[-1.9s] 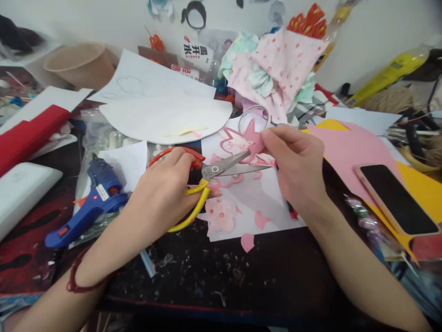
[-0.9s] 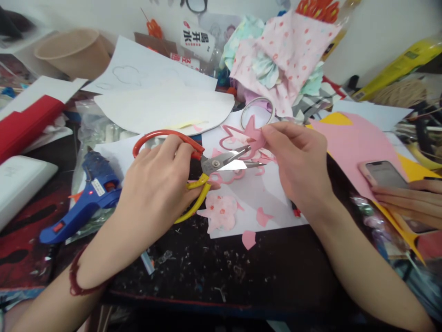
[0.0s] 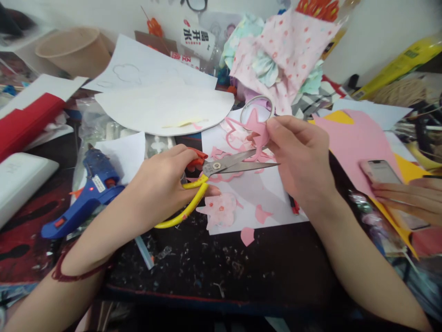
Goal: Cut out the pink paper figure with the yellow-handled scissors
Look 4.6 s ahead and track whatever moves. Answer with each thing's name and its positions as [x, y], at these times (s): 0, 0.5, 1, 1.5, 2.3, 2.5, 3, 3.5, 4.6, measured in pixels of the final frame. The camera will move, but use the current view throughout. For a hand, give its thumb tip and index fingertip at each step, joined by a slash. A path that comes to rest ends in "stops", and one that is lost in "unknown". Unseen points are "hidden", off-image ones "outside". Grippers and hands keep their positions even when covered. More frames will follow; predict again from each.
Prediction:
scissors with yellow and red handles: [214, 167] [217, 169] [216, 169] [216, 169] [193, 159] [195, 128] [162, 98] [152, 103] [149, 114]
pink paper figure: [254, 131] [255, 131] [253, 132] [252, 136] [273, 117] [266, 125] [225, 124] [225, 124] [221, 127]
left hand: [220, 188]/[199, 168] [219, 186]/[200, 172] [218, 185]/[202, 172] [216, 187]/[202, 169] [198, 182]/[188, 165] [212, 158]/[194, 151] [207, 138]/[180, 133] [205, 137]/[173, 133] [205, 139]/[171, 136]
right hand: [268, 122]/[262, 134] [270, 122]/[264, 131] [267, 124]/[263, 140] [264, 126]/[259, 137] [287, 111]/[283, 124] [278, 109]/[271, 123] [238, 133]/[235, 137] [231, 151]/[224, 146] [231, 155]/[228, 158]

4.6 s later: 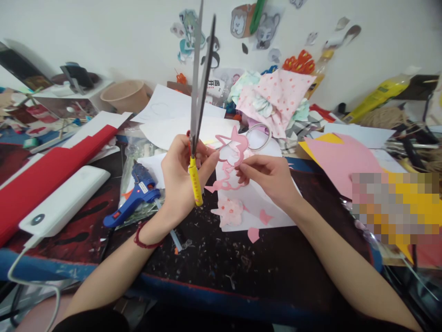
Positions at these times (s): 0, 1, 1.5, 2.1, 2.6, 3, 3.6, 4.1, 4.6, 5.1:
scissors with yellow and red handles: [194, 142] [225, 164] [226, 166] [226, 168] [227, 168] stops
pink paper figure: [233, 148] [279, 119] [261, 127] [257, 132] [257, 133] [257, 134] [254, 133] [253, 133] [251, 134] [246, 135]
left hand: [224, 156]/[204, 154] [231, 179]/[213, 164] [234, 182]/[217, 167] [233, 185]/[215, 169] [230, 183]/[217, 169] [233, 184]/[217, 168] [234, 184]/[218, 169] [232, 184]/[217, 171] [231, 185]/[219, 168] [233, 186]/[220, 172]
right hand: [239, 166]/[237, 169] [268, 156]/[265, 153] [259, 163]/[256, 158] [258, 164]/[253, 162] [258, 165]/[253, 162] [258, 166]/[253, 162] [258, 166]/[254, 164] stops

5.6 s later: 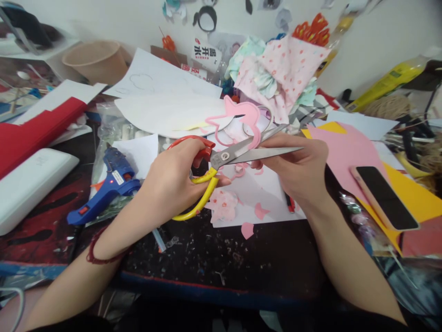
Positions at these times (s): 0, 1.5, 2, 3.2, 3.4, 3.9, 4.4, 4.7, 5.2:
scissors with yellow and red handles: [222, 158] [224, 167] stops
pink paper figure: [242, 114] [252, 133] [256, 130] [259, 128] stops
left hand: [224, 177]/[210, 157] [222, 183]/[208, 167] stops
right hand: [255, 156]/[256, 150] [258, 147]/[257, 149] [259, 145]/[259, 148] stops

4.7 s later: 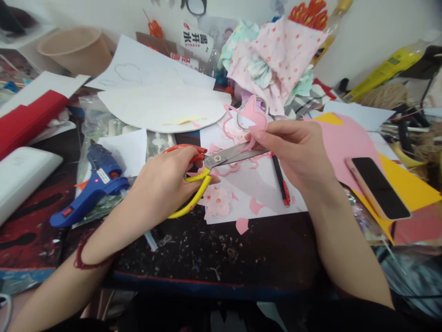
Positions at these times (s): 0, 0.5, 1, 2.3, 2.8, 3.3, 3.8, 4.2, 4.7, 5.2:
pink paper figure: [251, 118] [251, 118] [250, 119] [252, 116] [252, 117] [250, 118] [250, 119] [252, 116] [255, 113] [258, 110]

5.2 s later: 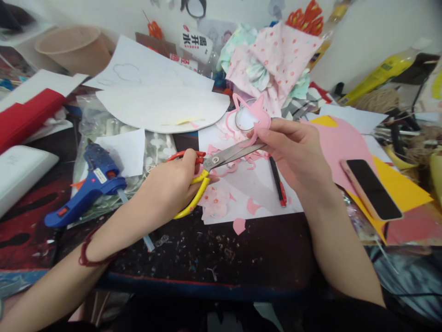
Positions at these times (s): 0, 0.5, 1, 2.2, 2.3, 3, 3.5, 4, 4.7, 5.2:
pink paper figure: [255, 113] [256, 112] [257, 111] [259, 107] [259, 107] [261, 105] [262, 103] [263, 102] [265, 101] [267, 100]
right hand: [257, 133]/[258, 138] [261, 128]/[260, 132] [262, 128]/[260, 132] [266, 124]/[262, 127] [268, 123]/[262, 126] [271, 120]/[267, 122] [270, 120]/[267, 124] [271, 120]/[266, 121] [272, 119]/[267, 122] [271, 120]/[266, 126]

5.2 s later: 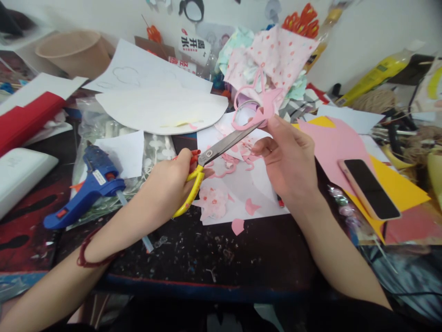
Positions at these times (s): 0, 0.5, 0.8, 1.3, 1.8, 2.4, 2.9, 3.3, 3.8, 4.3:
left hand: [204, 173]/[187, 172] [205, 173]/[188, 172] [202, 173]/[188, 172] [205, 172]/[187, 172] [203, 171]/[186, 172] [203, 171]/[186, 172] [209, 166]/[189, 172] stops

